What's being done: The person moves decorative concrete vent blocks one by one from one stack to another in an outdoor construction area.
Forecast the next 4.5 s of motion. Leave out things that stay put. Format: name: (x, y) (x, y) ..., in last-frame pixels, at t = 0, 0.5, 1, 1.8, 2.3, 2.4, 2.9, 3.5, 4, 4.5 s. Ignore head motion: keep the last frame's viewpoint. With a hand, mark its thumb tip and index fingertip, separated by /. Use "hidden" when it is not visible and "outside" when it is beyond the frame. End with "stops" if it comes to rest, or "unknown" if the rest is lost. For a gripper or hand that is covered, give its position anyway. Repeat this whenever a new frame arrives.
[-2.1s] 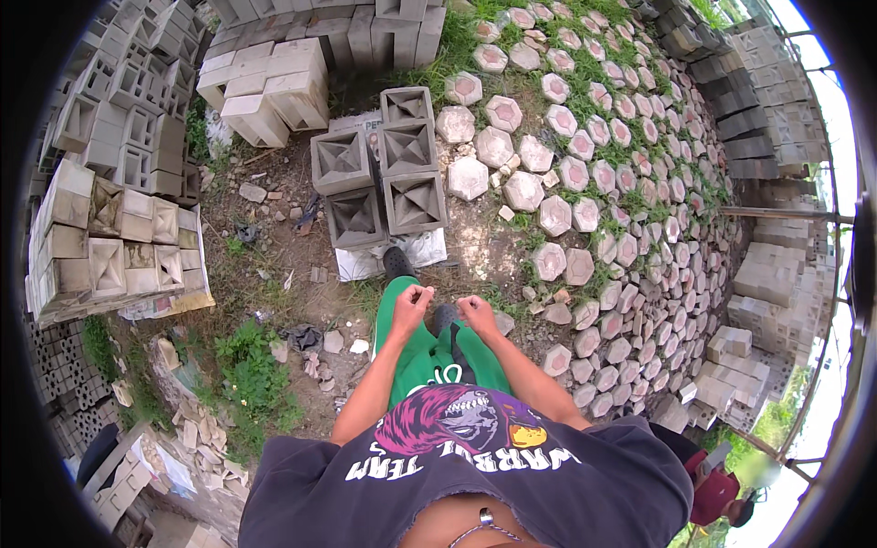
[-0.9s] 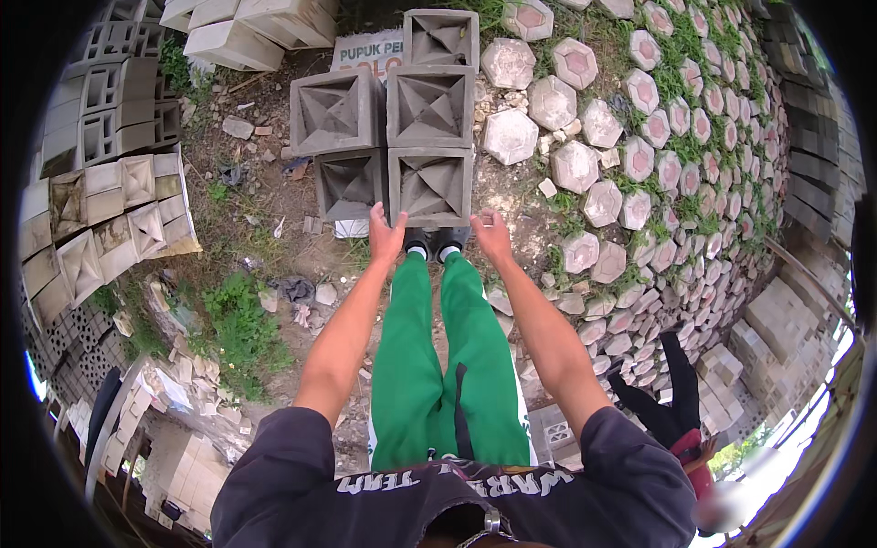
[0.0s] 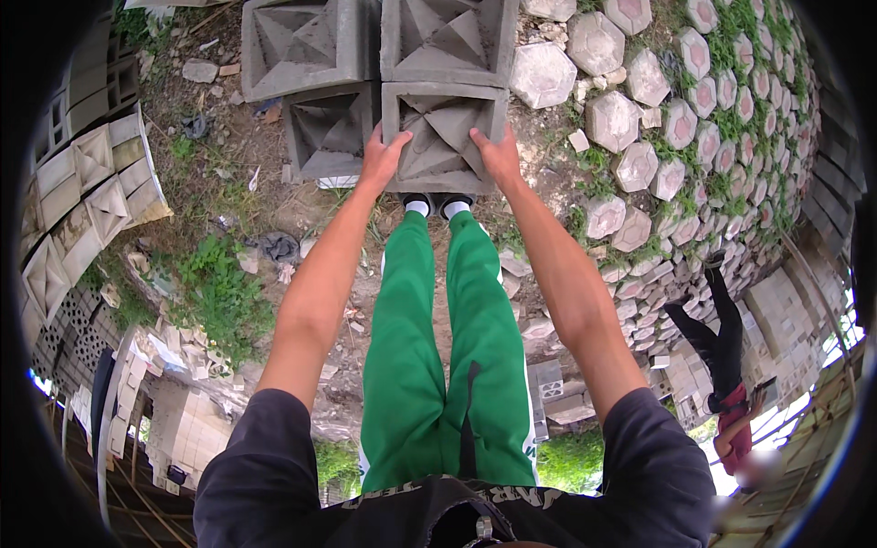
gray concrete vent block with pinwheel pattern: (443, 137) (442, 139) (448, 164) (446, 164) (453, 210) (455, 256) (494, 456) outside outside (344, 536)
left hand: (410, 130)/(399, 124) (403, 139)/(393, 128) (418, 158)/(401, 142) (409, 163)/(398, 148) (416, 217)/(402, 200) (408, 272)/(391, 241) (417, 465)/(432, 397) (316, 531)/(406, 477) outside/(331, 533) (354, 538)/(337, 528)
right hand: (473, 131)/(488, 118) (471, 142)/(486, 121) (473, 167)/(490, 153) (483, 159)/(493, 135) (496, 195)/(498, 167) (502, 234)/(507, 196) (581, 433)/(604, 342) outside/(689, 512) outside (298, 541)/(289, 507)

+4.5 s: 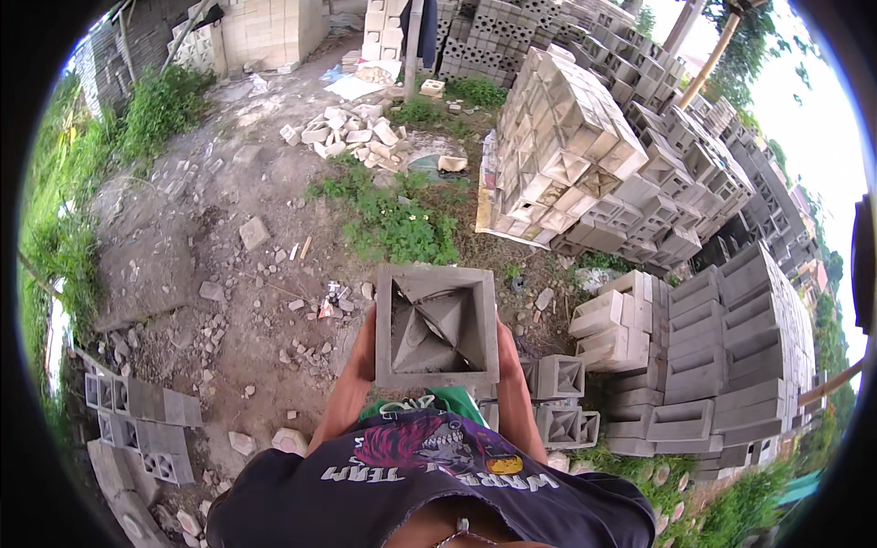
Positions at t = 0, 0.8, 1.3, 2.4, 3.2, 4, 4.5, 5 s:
gray concrete vent block with pinwheel pattern: (436, 326) (341, 322) (260, 352) (151, 358) (115, 425) (87, 440) (102, 447) (122, 449)
left hand: (375, 303)/(404, 303) (300, 368)/(322, 356) (251, 406)/(267, 391) (170, 407)/(185, 397) (136, 462)/(148, 451) (111, 474)/(119, 466) (123, 463)/(132, 465) (140, 465)/(147, 468)
right hand: (494, 312)/(477, 307) (361, 272)/(350, 292) (264, 301)/(264, 324) (158, 327)/(167, 348) (121, 396)/(131, 412) (94, 414)/(105, 431) (111, 435)/(125, 430) (138, 438)/(141, 436)

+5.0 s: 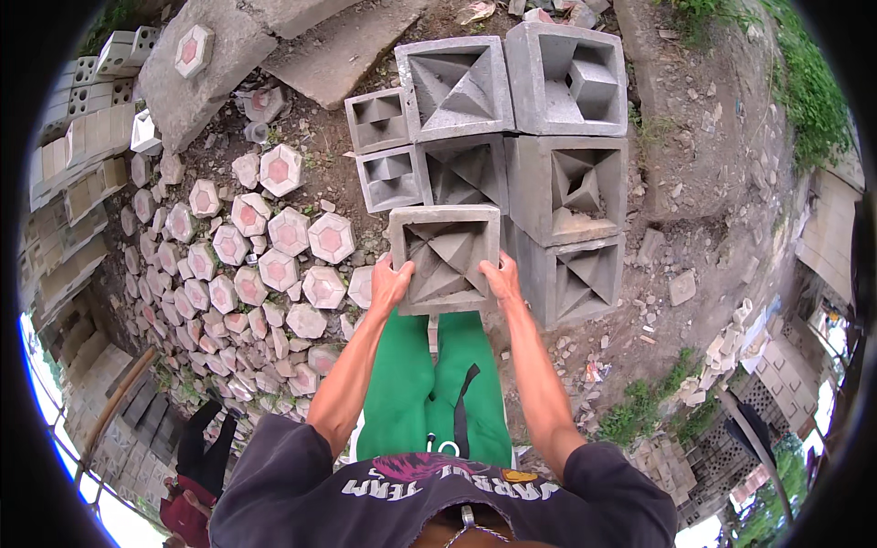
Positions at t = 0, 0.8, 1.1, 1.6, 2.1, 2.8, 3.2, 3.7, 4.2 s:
gray concrete vent block with pinwheel pattern: (445, 259) (442, 197) (444, 200) (448, 194) (470, 185) (486, 205) (486, 205) hidden hidden
left hand: (410, 266)/(403, 259) (416, 203)/(410, 203) (377, 193)/(408, 186) (394, 171)/(419, 166) (410, 153)/(439, 153) (477, 314)/(470, 324) (562, 328)/(542, 337) (607, 410)/(598, 407) (610, 439)/(615, 431)
right hand: (481, 264)/(482, 252) (480, 207)/(499, 198) (479, 240)/(486, 246) (462, 236)/(463, 231) (478, 222)/(480, 217) (504, 320)/(492, 307) (555, 391)/(547, 378) (565, 456)/(563, 443) (579, 461)/(576, 451)

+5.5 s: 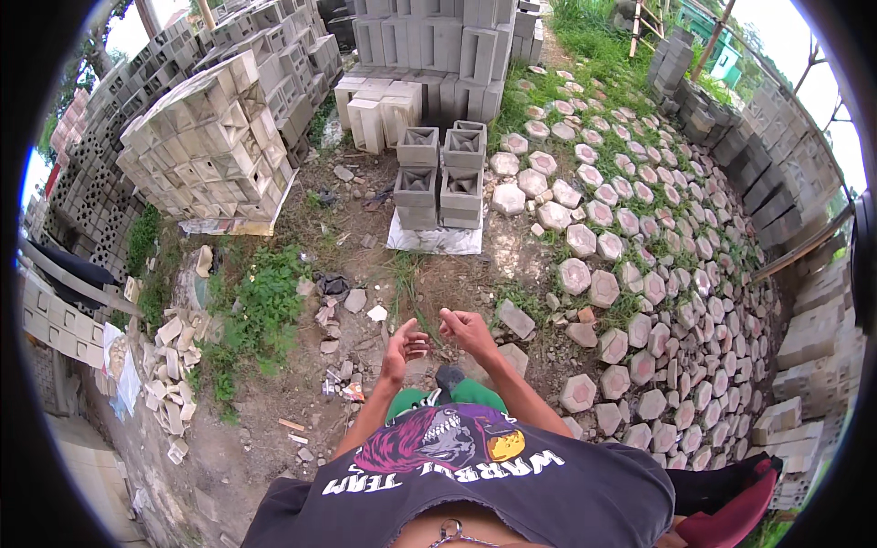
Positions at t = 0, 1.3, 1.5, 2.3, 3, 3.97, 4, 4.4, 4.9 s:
gray concrete vent block with triangular pattern: (418, 140) (418, 140) (418, 140) (418, 140) (418, 140) (421, 144) (419, 144) (406, 155) (402, 115)
left hand: (401, 333)/(416, 321) (425, 160)/(438, 176) (430, 138)/(439, 154) (399, 109)/(404, 124) (371, 134)/(370, 144) (406, 149)/(405, 153) (406, 149)/(406, 152) (389, 160)/(390, 163) (372, 124)/(387, 136)
right hand: (444, 313)/(443, 331) (426, 166)/(421, 170) (431, 147)/(428, 153) (414, 121)/(416, 131) (423, 148)/(429, 154) (432, 153)/(438, 150) (432, 152)/(438, 150) (419, 167)/(429, 166) (419, 120)/(434, 121)

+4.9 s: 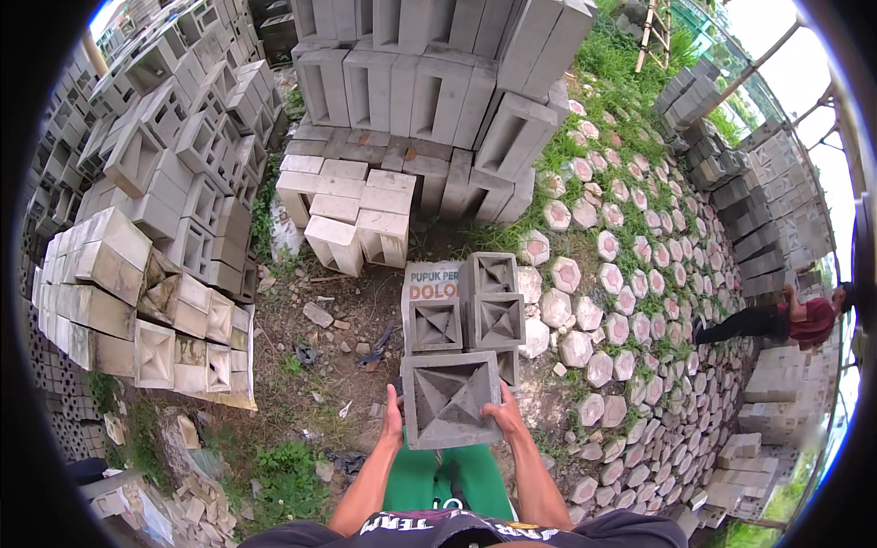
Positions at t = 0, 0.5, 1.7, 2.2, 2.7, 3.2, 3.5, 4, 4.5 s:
gray concrete vent block with triangular pattern: (452, 399) (477, 414) outside outside outside outside outside outside outside
left hand: (395, 389)/(419, 394) (413, 373)/(440, 376) (606, 539)/(589, 543) outside outside outside outside outside outside
right hand: (482, 412)/(492, 378) (545, 408)/(512, 397) outside outside outside outside outside outside outside

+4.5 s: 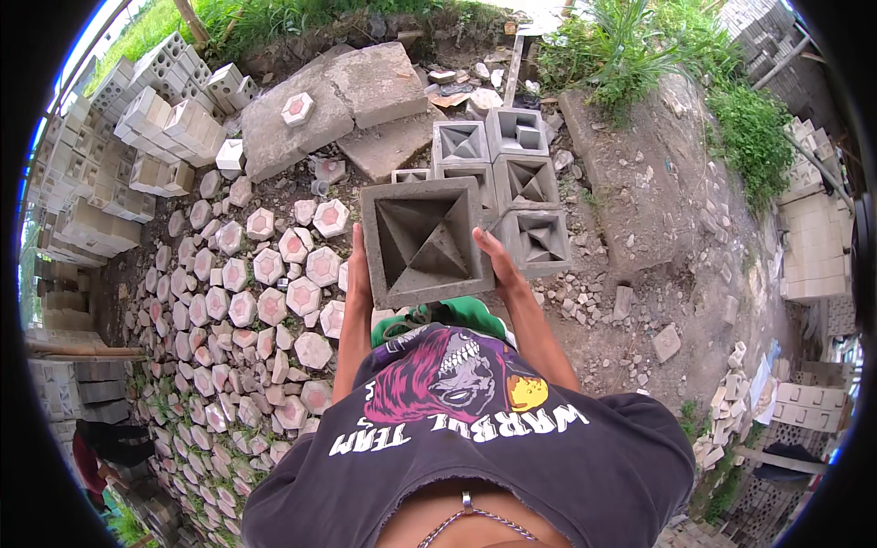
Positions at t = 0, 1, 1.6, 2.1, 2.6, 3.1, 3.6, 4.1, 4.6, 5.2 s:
gray concrete vent block with triangular pattern: (426, 241) (449, 140) (454, 123) (461, 115) (461, 122) (466, 124) (473, 126) (473, 126) hidden hidden
left hand: (354, 227)/(387, 229) (427, 162)/(424, 166) (435, 153)/(430, 149) (411, 131)/(423, 153) (423, 121)/(441, 129) (423, 125)/(435, 137) (504, 240)/(495, 254) (603, 331)/(582, 327) (594, 444)/(589, 431) (611, 490)/(605, 488)
right hand: (478, 229)/(465, 229) (475, 178)/(475, 172) (479, 147)/(486, 137) (473, 151)/(472, 168) (467, 155)/(461, 168) (481, 154)/(475, 173) (539, 271)/(532, 274) (587, 376)/(569, 374) (561, 455)/(555, 446) (595, 497)/(594, 490)

